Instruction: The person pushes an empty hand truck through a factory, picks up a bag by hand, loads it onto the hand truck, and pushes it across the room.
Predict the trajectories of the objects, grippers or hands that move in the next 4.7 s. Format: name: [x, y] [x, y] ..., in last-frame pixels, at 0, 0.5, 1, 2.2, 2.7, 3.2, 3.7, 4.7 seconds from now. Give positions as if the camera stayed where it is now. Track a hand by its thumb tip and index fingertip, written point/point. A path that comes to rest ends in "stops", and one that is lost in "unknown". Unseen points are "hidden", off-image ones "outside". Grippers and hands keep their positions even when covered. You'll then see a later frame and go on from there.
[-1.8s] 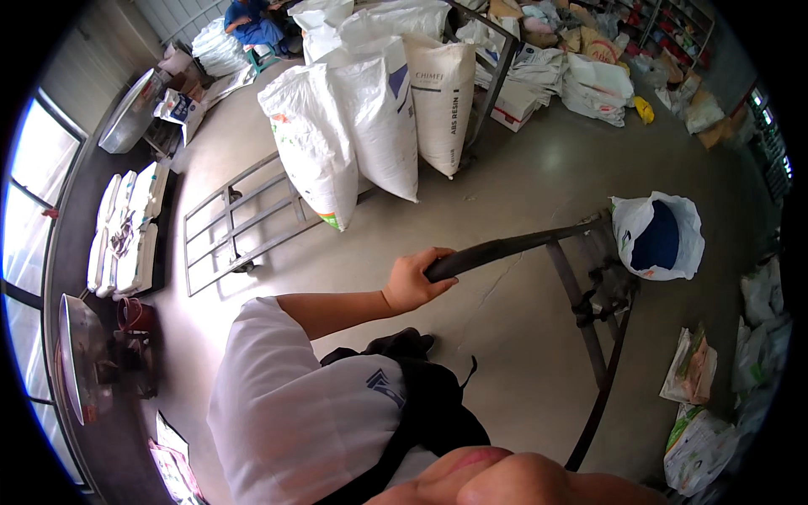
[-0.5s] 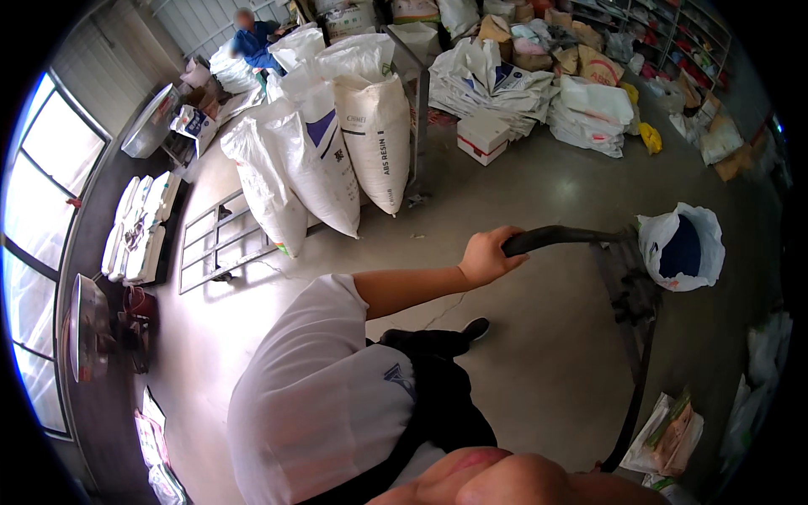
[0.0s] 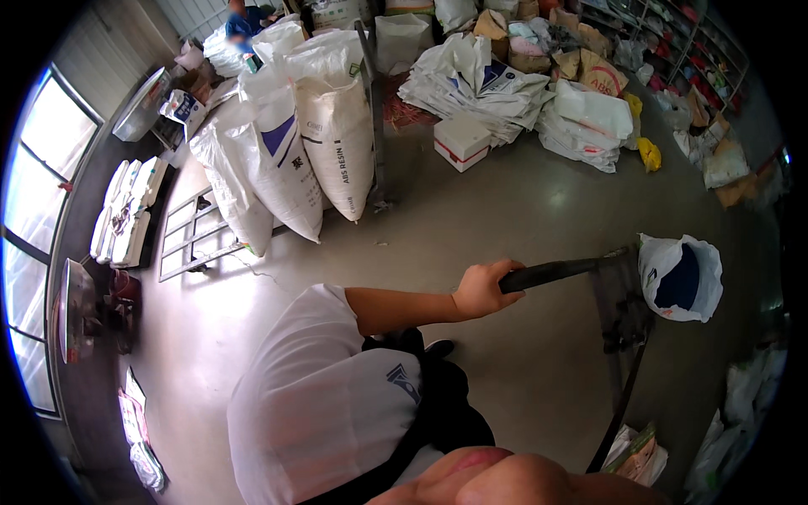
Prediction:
dark metal hand truck: [621, 335] [673, 288] [701, 269] [736, 235] [749, 231] [761, 227] [768, 226] [782, 226]
white sack of blue pellets: [679, 278] [712, 246] [742, 248] [759, 220] [767, 218] [776, 219] [781, 220] hidden
left hand: [520, 293]/[521, 268] [593, 237]/[592, 215] [603, 194]/[601, 177] [675, 180]/[673, 166] [702, 180]/[701, 168] [724, 180]/[723, 170] [740, 184]/[739, 180] [766, 196]/[764, 192]
right hand: [560, 496]/[563, 491] [627, 452]/[626, 451] [653, 402]/[651, 403] [718, 337]/[715, 342] [738, 320]/[738, 327] [755, 290]/[755, 296] [763, 274]/[763, 279] [781, 264]/[781, 267]

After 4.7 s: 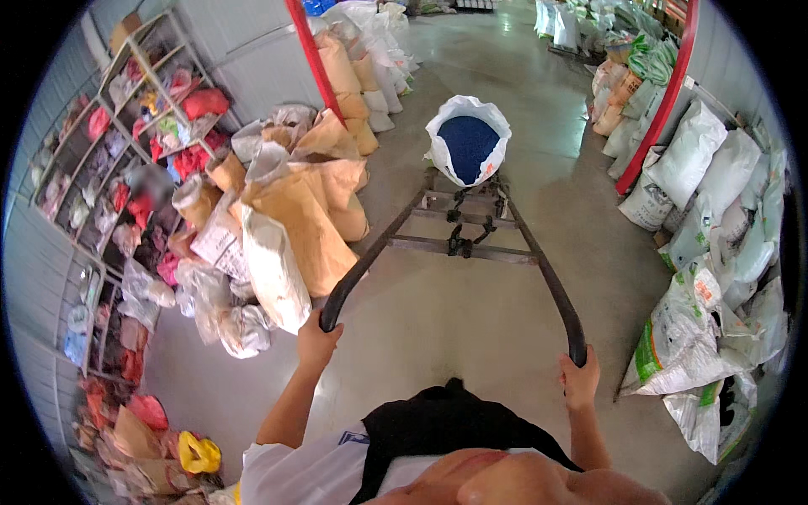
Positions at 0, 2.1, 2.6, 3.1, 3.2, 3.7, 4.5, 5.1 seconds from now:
dark metal hand truck: [462, 231] [473, 30] [468, 22] [467, 14] [466, 12] [462, 10] [442, 3] [423, 3]
white sack of blue pellets: [468, 141] [468, 10] [460, 7] [457, 1] [456, 0] outside outside outside
left hand: [340, 324]/[327, 318] [440, 50]/[434, 51] [445, 38]/[439, 39] [457, 27]/[452, 28] [458, 24]/[453, 25] [463, 21]/[457, 22] [447, 10]/[445, 11] [430, 7]/[428, 8]
right hand: [565, 355]/[571, 355] [528, 52]/[533, 54] [513, 37]/[517, 38] [511, 25]/[514, 25] [509, 22]/[513, 22] [502, 16]/[504, 15] [477, 5]/[479, 4] [453, 2]/[454, 0]

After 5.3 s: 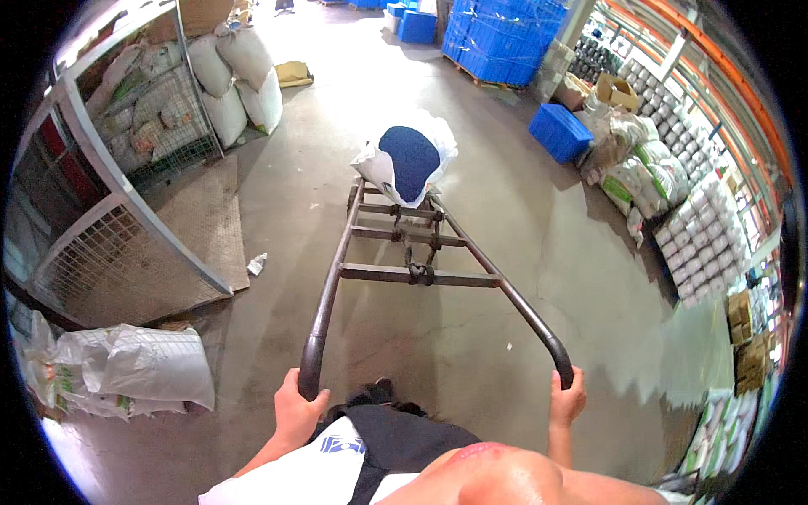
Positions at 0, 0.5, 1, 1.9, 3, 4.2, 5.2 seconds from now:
dark metal hand truck: [417, 252] [426, 153] [414, 89] [397, 44] [376, 25] [353, 16] [344, 7]
white sack of blue pellets: [407, 158] [417, 93] [404, 56] [391, 23] [371, 10] [351, 4] outside
left hand: [327, 394]/[313, 385] [354, 251]/[340, 250] [363, 137]/[353, 137] [363, 72]/[357, 73] [353, 44]/[350, 45] [335, 28]/[330, 29] [332, 14]/[328, 15]
right hand: [555, 376]/[571, 369] [548, 248]/[557, 245] [513, 143]/[521, 137] [463, 74]/[469, 68] [420, 40]/[424, 37] [385, 25]/[387, 24] [372, 13]/[375, 11]

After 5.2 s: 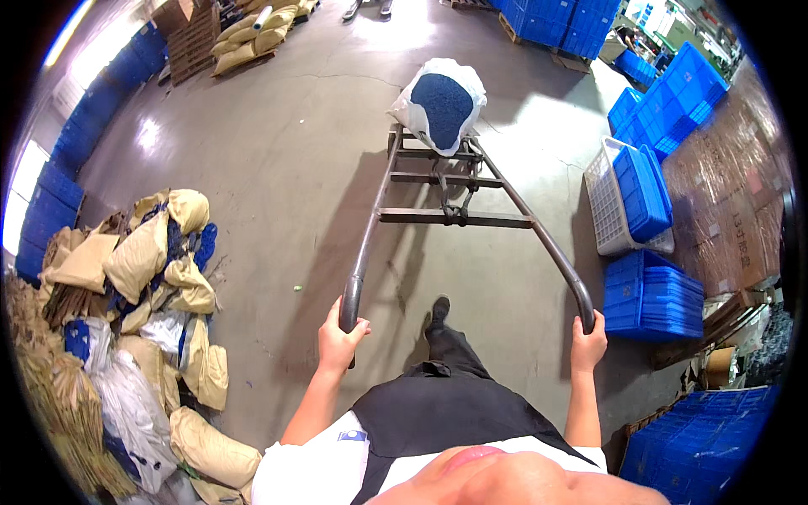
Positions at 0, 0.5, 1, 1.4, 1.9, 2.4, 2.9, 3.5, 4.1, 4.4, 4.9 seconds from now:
dark metal hand truck: [452, 196] [460, 85] [447, 37] [439, 7] outside outside outside outside outside outside outside
white sack of blue pellets: [441, 107] [447, 32] [435, 1] outside outside outside outside outside outside stops
left hand: [364, 323]/[347, 297] [394, 162]/[381, 148] [403, 81]/[391, 77] [395, 35]/[386, 34] [396, 3]/[390, 4] outside outside outside outside outside outside
right hand: [579, 319]/[593, 311] [580, 178]/[590, 171] [547, 99]/[556, 97] [518, 47]/[526, 46] [498, 12]/[504, 10] [481, 2]/[487, 0] outside outside outside outside outside

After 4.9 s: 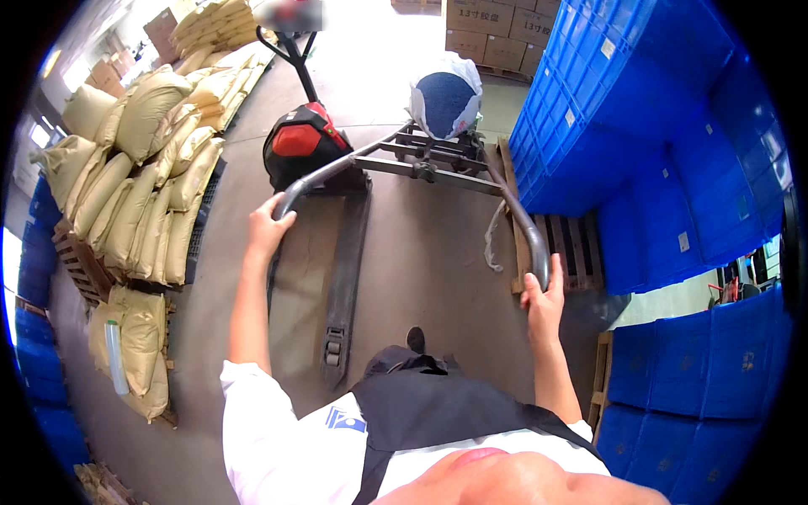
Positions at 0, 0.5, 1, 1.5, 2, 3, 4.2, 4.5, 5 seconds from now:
dark metal hand truck: [429, 162] [419, 101] [424, 62] [426, 49] [428, 37] [431, 1] outside outside outside
white sack of blue pellets: [446, 98] [455, 61] [461, 40] [469, 32] [481, 25] [487, 7] outside outside outside
left hand: [290, 214]/[283, 195] [268, 99]/[273, 84] [304, 34]/[309, 16] [319, 13]/[319, 7] outside outside outside outside outside
right hand: [530, 278]/[551, 258] [445, 148]/[431, 136] [425, 55]/[424, 60] [389, 27]/[389, 26] outside outside outside outside outside

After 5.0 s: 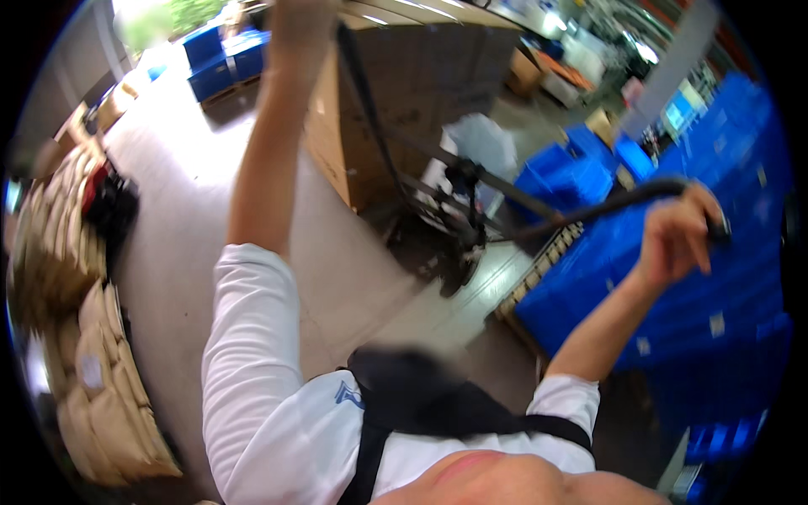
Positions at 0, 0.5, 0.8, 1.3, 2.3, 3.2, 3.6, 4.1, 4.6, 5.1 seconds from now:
dark metal hand truck: [461, 202] [454, 201] [459, 195] [445, 188] [372, 177] [364, 197] stops
left hand: [331, 10]/[329, 5] [303, 14]/[299, 8] [291, 16]/[296, 7] [272, 2]/outside [290, 341]/[290, 342] [391, 311]/[385, 307] [417, 269]/[411, 268] [444, 212]/[437, 213] [462, 180]/[455, 182] [472, 135]/[465, 135]
right hand: [721, 221]/[717, 219] [707, 256]/[721, 226] [683, 188]/[710, 168] [660, 156]/[683, 149] [465, 268]/[460, 229] [519, 259]/[516, 250] [525, 240]/[525, 233] [544, 210]/[543, 211] [553, 186]/[552, 190] [542, 147]/[542, 149]

